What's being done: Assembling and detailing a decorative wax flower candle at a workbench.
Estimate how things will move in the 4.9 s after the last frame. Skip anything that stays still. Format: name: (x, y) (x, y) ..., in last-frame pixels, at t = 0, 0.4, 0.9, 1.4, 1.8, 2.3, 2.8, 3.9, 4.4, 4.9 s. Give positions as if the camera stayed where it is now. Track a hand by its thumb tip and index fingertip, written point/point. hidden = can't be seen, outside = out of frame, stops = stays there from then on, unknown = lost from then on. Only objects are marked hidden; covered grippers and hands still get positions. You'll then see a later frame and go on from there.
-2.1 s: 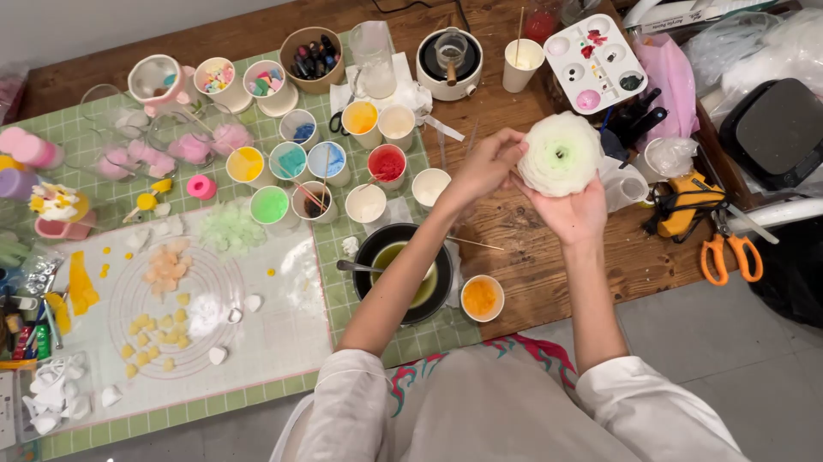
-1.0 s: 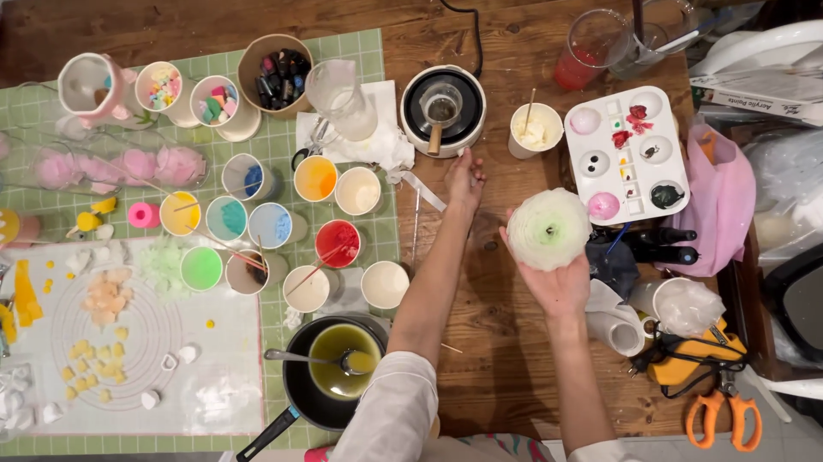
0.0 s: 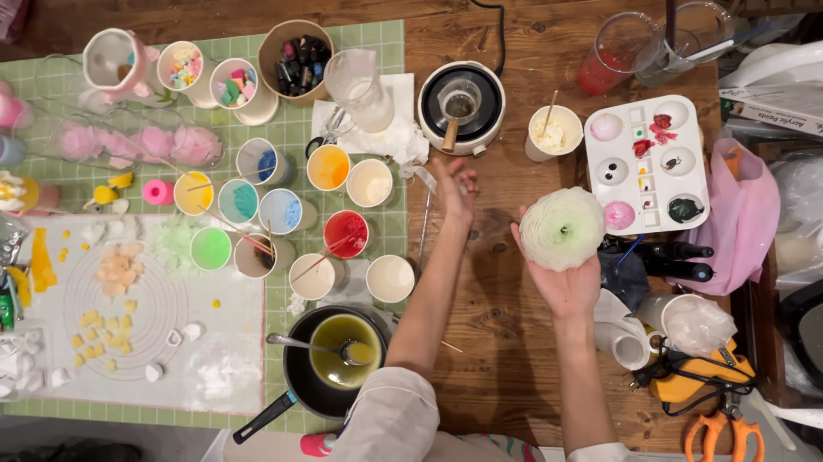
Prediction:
white wax flower with green center and stem: (562, 228) (556, 234) (531, 249) (515, 303) (474, 336) (433, 420) (392, 413) (430, 405) (427, 425) (420, 436)
small glass pouring cup with wooden handle: (459, 103) (468, 91) (473, 81) (334, 172) (258, 253) (248, 286) (248, 323) (263, 353) (287, 359) (281, 373)
black saucepan with blue-trimmed handle: (336, 361) (336, 361) (336, 361) (336, 361) (336, 361) (336, 361) (397, 325) (407, 309) (372, 302) (355, 294)
left hand: (435, 159)/(464, 159) (459, 126)/(468, 134) (459, 105)/(469, 118) (314, 172)/(335, 181) (255, 252)/(272, 259) (251, 278)/(271, 281) (253, 300)/(273, 303) (278, 309)/(295, 312) (307, 307)/(322, 312) (311, 315)/(324, 322)
right hand: (585, 223)/(563, 197) (580, 226)/(554, 202) (553, 245)/(534, 218) (532, 305)/(508, 281) (494, 343)/(470, 304) (455, 427)/(435, 391) (410, 420)/(390, 387) (446, 412)/(426, 379) (445, 435)/(421, 401) (437, 446)/(413, 410)

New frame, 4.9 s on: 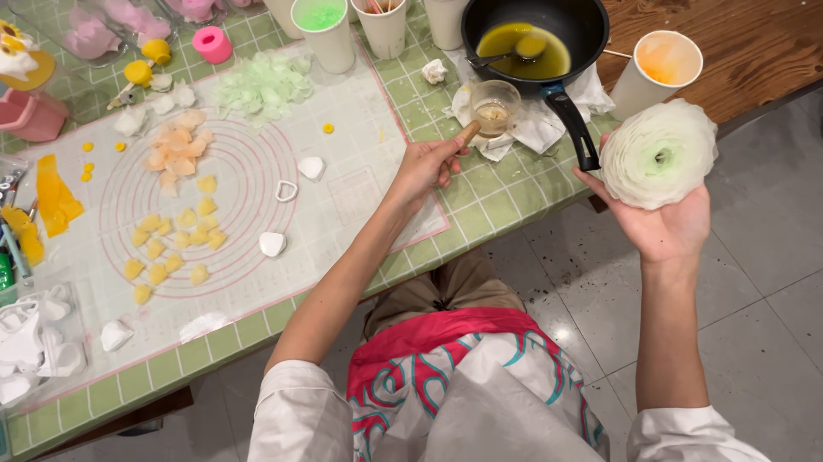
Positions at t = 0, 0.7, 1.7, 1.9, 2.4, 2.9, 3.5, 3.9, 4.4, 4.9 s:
white wax flower with green center and stem: (660, 155) (571, 211) (373, 58) (375, 66) (353, 105) (362, 126) (365, 113) (361, 126) (364, 132) (396, 96)
left hand: (459, 139)/(469, 155) (436, 143)/(418, 135) (344, 87)/(353, 75) (346, 90)/(350, 76) (327, 107)/(323, 93) (344, 127)/(335, 103) (361, 125)/(332, 87) (355, 141)/(336, 101) (356, 147)/(342, 94) (345, 107)/(337, 88)
right hand: (687, 147)/(645, 118) (598, 195)/(548, 174) (412, 42)/(374, 31) (409, 56)/(372, 42) (403, 69)/(344, 85) (399, 84)/(351, 98) (406, 84)/(358, 83) (390, 92)/(349, 94) (395, 97)/(354, 100) (435, 78)/(396, 65)

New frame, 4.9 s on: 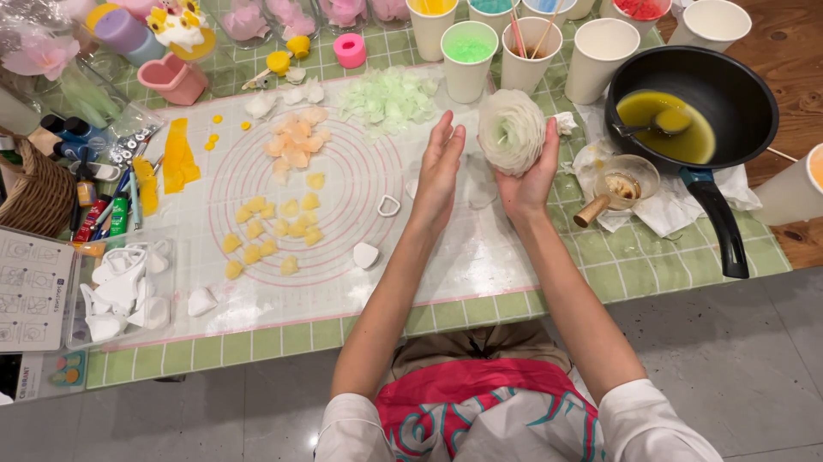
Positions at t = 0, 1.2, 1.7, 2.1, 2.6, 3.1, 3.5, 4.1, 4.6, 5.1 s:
white wax flower with green center and stem: (511, 131) (465, 144) (469, 146) (471, 148) (470, 148) (465, 144) (466, 143) (462, 141) (466, 142) (468, 145)
left hand: (457, 131)/(449, 111) (419, 125)/(462, 115) (428, 124)/(470, 117) (440, 125)/(467, 121) (439, 126)/(461, 120) (428, 125)/(456, 119) (431, 126)/(456, 120) (424, 124)/(458, 116) stops
right hand: (558, 122)/(518, 101) (488, 158)/(499, 139) (458, 163)/(471, 125) (462, 161)/(468, 129) (479, 157)/(475, 123) (468, 166)/(460, 150) (465, 161)/(461, 153) (464, 166)/(457, 149) (472, 170)/(466, 157) (485, 162)/(483, 148)

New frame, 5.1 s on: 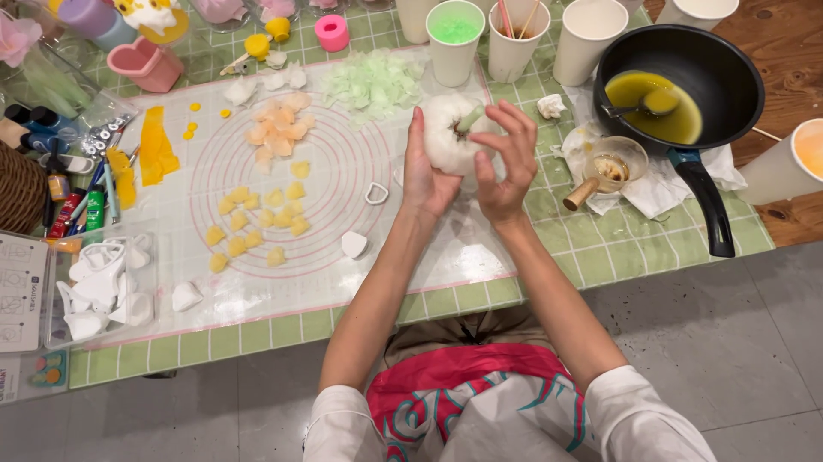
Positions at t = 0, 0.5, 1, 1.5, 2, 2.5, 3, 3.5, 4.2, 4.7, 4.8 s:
white wax flower with green center and stem: (458, 132) (457, 135) (466, 139) (480, 150) (491, 173) (495, 173) stops
small glass pouring cup with wooden handle: (613, 166) (613, 166) (622, 172) (593, 140) (541, 109) (512, 106) (507, 109) (503, 112) (502, 116) (507, 108) (512, 103)
left hand: (411, 112)/(450, 102) (433, 119)/(448, 106) (419, 117)/(460, 105) (436, 119)/(480, 119) (459, 129)/(504, 143) (459, 128)/(506, 144) (460, 128)/(510, 143) stops
right hand: (476, 150)/(474, 136) (601, 211)/(585, 220) (597, 191)/(572, 187) (596, 182)/(564, 176) (586, 133)/(556, 151) (562, 125)/(537, 147) (558, 128)/(536, 146) (555, 130)/(533, 146) (553, 130)/(531, 143) (561, 125)/(542, 143) (562, 123)/(540, 143)

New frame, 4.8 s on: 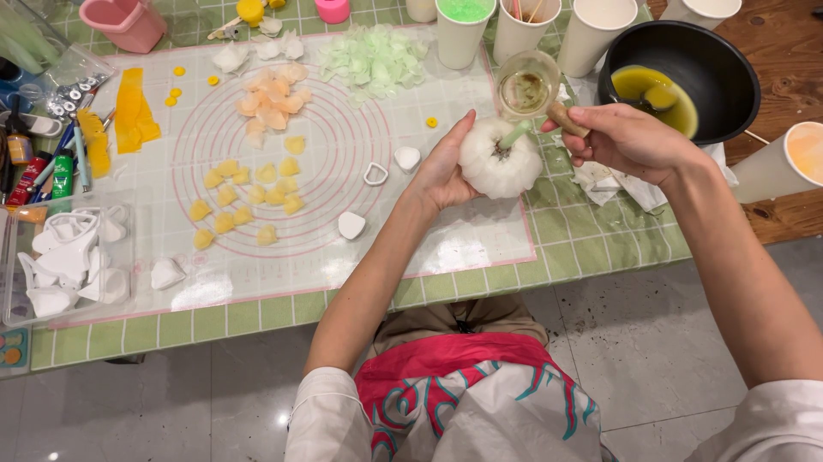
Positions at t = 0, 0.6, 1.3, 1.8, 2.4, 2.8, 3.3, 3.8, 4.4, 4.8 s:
white wax flower with green center and stem: (500, 158) (496, 150) (488, 139) (469, 132) (465, 137) (465, 139) (467, 140) (467, 139) (476, 134) (497, 127)
small glass pouring cup with wooden handle: (527, 86) (561, 67) (572, 96) (541, 111) (510, 123) (507, 123) (508, 125) (508, 124) (565, 105) (605, 133)
left hand: (471, 111)/(517, 129) (464, 107)/(510, 121) (445, 108)/(486, 108) (423, 120)/(456, 107) (420, 128)/(454, 114) (424, 130)/(461, 115) (425, 130)/(467, 120) (426, 130)/(467, 119) (429, 124)/(466, 109) (446, 102)/(495, 94)
right hand: (572, 111)/(547, 130) (597, 98)/(565, 117) (598, 137)/(565, 147) (555, 157)/(526, 161) (512, 170)/(493, 173) (503, 172)/(489, 173) (494, 174)/(491, 179) (495, 172)/(490, 175) (558, 152)/(532, 156) (604, 172)/(577, 174)

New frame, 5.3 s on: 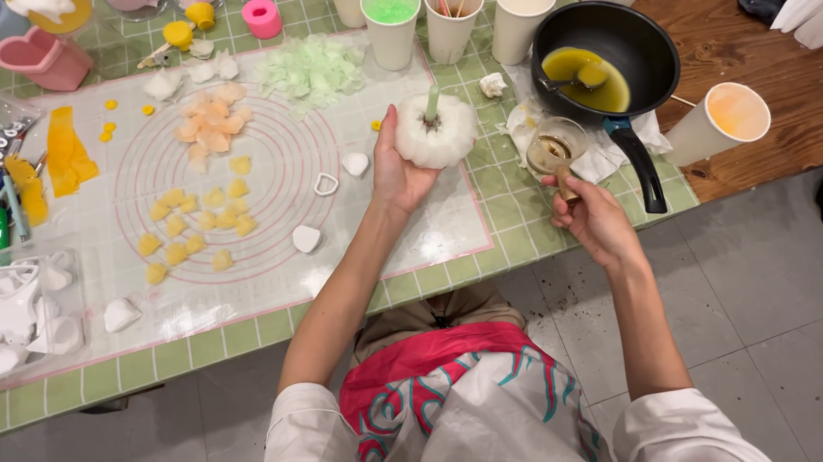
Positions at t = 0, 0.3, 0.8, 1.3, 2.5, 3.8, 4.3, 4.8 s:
white wax flower with green center and stem: (435, 130) (435, 130) (435, 127) (415, 118) (431, 125) stops
left hand: (388, 108)/(428, 98) (389, 109)/(429, 99) (387, 108)/(425, 96) (365, 104)/(404, 86) (385, 117)/(422, 100) (396, 119)/(420, 102) stops
right hand: (570, 179)/(544, 183) (574, 177)/(547, 180) (575, 176)/(561, 180) (558, 196)/(569, 186) (436, 128)/(471, 85) (432, 127)/(469, 83) (440, 121)/(467, 86) (449, 118)/(465, 84)

